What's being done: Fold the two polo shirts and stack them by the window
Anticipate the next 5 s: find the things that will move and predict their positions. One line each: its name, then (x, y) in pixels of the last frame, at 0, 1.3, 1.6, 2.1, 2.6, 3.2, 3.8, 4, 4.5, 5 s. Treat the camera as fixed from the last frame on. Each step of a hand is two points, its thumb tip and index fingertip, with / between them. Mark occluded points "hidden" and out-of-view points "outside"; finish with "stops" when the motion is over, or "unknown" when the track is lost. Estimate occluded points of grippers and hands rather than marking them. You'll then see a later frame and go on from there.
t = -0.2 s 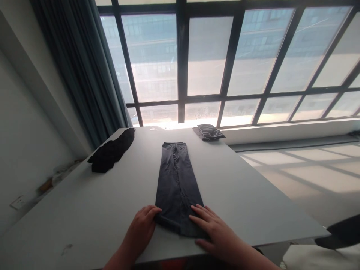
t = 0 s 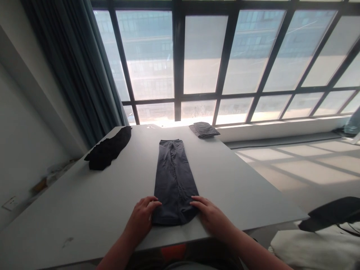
dark gray trousers: (174, 180) (174, 176) (175, 175) (174, 173) (174, 182) (176, 189) (176, 186) (176, 183) (177, 192) (177, 192)
left hand: (148, 214)/(161, 205) (158, 179)/(158, 180) (157, 181)/(155, 183) (172, 190)/(171, 178) (170, 201)/(171, 187) (163, 156)/(163, 153) (162, 151)/(160, 148) (160, 151)/(153, 143) (158, 173)/(164, 171) (161, 166)/(164, 165)
right hand: (203, 214)/(189, 204) (189, 174)/(188, 174) (190, 177)/(191, 177) (178, 186)/(177, 176) (180, 200)/(178, 184) (180, 156)/(178, 154) (181, 148)/(179, 145) (182, 149)/(182, 143) (192, 170)/(185, 171) (192, 165)/(184, 163)

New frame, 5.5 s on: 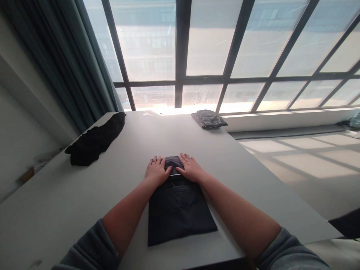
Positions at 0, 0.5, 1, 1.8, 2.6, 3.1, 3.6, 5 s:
dark gray trousers: (178, 201) (178, 198) (179, 197) (176, 181) (178, 172) (176, 172) (178, 174) (176, 181)
left hand: (172, 167)/(167, 158) (167, 166)/(164, 158) (172, 225)/(178, 198) (154, 193)/(159, 190) (173, 170)/(171, 163) (185, 188)/(184, 172) (172, 163)/(170, 160) (176, 175)/(174, 165)
right hand: (176, 169)/(178, 156) (177, 166)/(181, 154) (187, 196)/(185, 187) (203, 198)/(201, 198) (187, 162)/(185, 155) (186, 166)/(181, 158) (185, 165)/(182, 159) (180, 174)/(178, 163)

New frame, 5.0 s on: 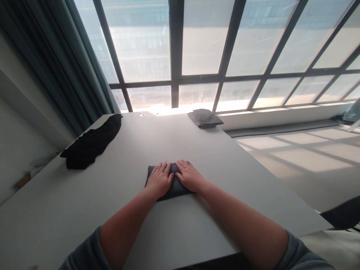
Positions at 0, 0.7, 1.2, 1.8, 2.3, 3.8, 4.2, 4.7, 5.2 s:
dark gray trousers: (172, 181) (172, 184) (168, 176) (166, 178) (167, 178) (165, 178) (170, 172) (169, 171) (163, 164)
left hand: (172, 175)/(170, 165) (155, 173)/(155, 171) (149, 167)/(146, 165) (154, 181)/(151, 185) (165, 177)/(162, 166) (136, 176)/(147, 166) (153, 192)/(156, 186) (158, 190)/(159, 185) (160, 182)/(160, 178)
right hand: (176, 174)/(174, 164) (182, 168)/(181, 165) (187, 164)/(183, 161) (179, 183)/(182, 182) (168, 177)/(171, 164) (184, 177)/(179, 167) (179, 155)/(179, 151) (175, 196)/(176, 186) (175, 177)/(173, 176)

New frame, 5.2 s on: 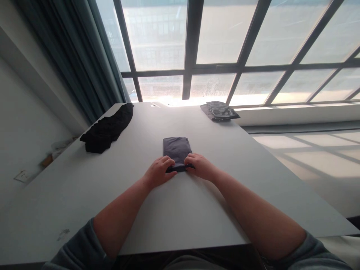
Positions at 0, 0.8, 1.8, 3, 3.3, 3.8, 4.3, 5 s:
left hand: (174, 171)/(174, 167) (176, 169)/(175, 165) (170, 172)/(173, 172) (173, 171)/(176, 171) (167, 163)/(167, 164) (163, 163)/(163, 161) (164, 171)/(161, 163) (159, 165)/(160, 163)
right hand: (188, 168)/(187, 166) (188, 168)/(186, 164) (196, 173)/(190, 170) (192, 171)/(190, 169) (192, 157)/(192, 159) (193, 161)/(188, 157) (191, 164)/(188, 163) (179, 165)/(183, 168)

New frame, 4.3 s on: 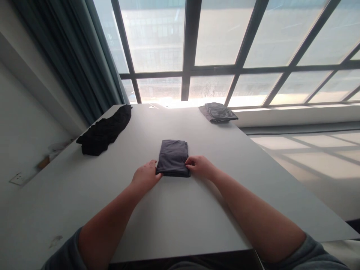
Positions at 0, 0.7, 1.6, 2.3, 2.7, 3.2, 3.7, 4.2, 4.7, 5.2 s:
dark gray trousers: (173, 158) (175, 163) (176, 161) (176, 161) (176, 162) (176, 164) (174, 168) (168, 168) stops
left hand: (161, 173)/(157, 165) (155, 167)/(157, 165) (152, 168)/(153, 169) (150, 168)/(153, 169) (149, 172)/(148, 175) (154, 165)/(153, 170) (152, 159)/(152, 162) (146, 157)/(147, 160) (149, 158)/(149, 152) (164, 175)/(165, 169)
right hand: (188, 166)/(185, 166) (176, 168)/(179, 170) (157, 163)/(153, 164) (155, 164)/(154, 163) (188, 144)/(188, 141) (190, 156)/(193, 157) (186, 154)/(188, 154) (188, 155)/(186, 151) (186, 152)/(185, 153) (188, 161)/(187, 159)

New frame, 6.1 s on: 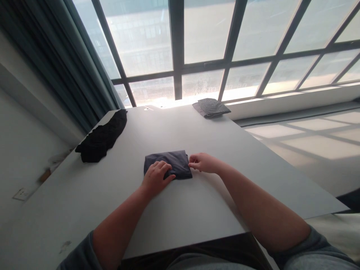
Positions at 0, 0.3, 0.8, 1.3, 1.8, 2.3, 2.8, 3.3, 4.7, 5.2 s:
dark gray trousers: (168, 166) (168, 168) (167, 168) (168, 168) (168, 169) (167, 169) (162, 158) (168, 173) stops
left hand: (173, 174)/(171, 171) (146, 159)/(143, 158) (146, 160)/(145, 163) (148, 163)/(146, 162) (153, 167)/(148, 160) (153, 168)/(153, 160) (144, 162)/(139, 158) (140, 179)/(146, 183) (145, 162)/(145, 162) (148, 160)/(150, 158)
right hand: (190, 167)/(191, 167) (184, 156)/(186, 160) (184, 155)/(187, 156) (188, 161)/(185, 160) (185, 165)/(184, 155) (182, 167)/(182, 147) (183, 158)/(182, 156) (196, 165)/(188, 170) (181, 155)/(179, 154) (187, 155)/(184, 156)

